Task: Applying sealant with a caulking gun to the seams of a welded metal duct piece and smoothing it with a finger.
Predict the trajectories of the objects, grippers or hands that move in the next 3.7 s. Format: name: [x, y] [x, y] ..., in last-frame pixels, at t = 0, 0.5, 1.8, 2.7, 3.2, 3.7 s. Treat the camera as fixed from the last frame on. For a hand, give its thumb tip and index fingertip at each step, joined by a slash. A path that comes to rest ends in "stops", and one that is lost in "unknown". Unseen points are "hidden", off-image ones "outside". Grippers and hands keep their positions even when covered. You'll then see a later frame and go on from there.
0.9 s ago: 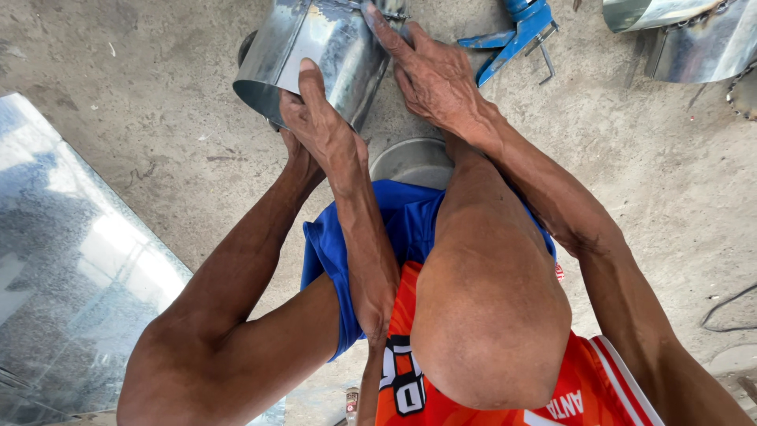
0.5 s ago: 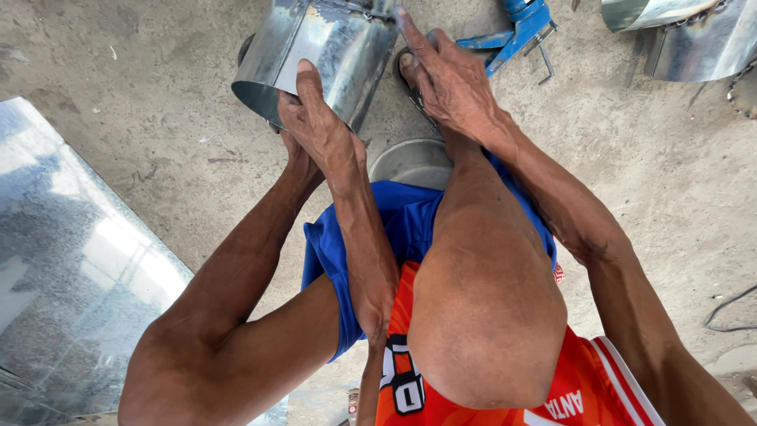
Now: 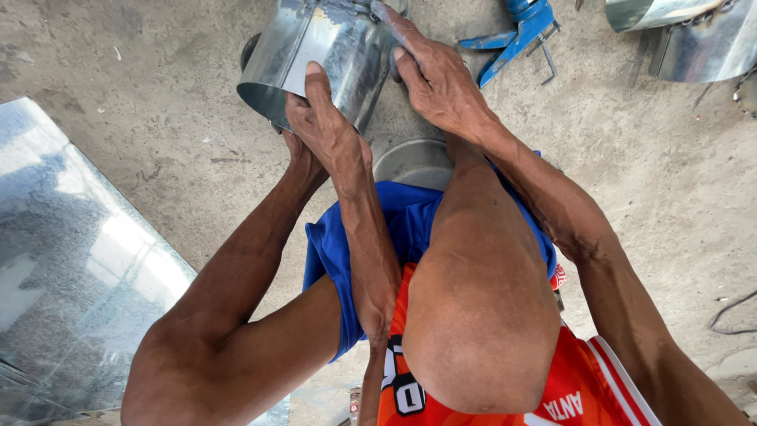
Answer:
left hand: [320, 91]/[301, 79] [318, 91]/[315, 86] [308, 70]/[296, 71] [309, 57]/[280, 57] [309, 55]/[292, 49] [308, 62]/[281, 42]
right hand: [397, 61]/[382, 16] [415, 53]/[389, 21] [420, 59]/[401, 17] [456, 43]/[408, 14] [402, 26]/[366, 0] [436, 46]/[395, 14]

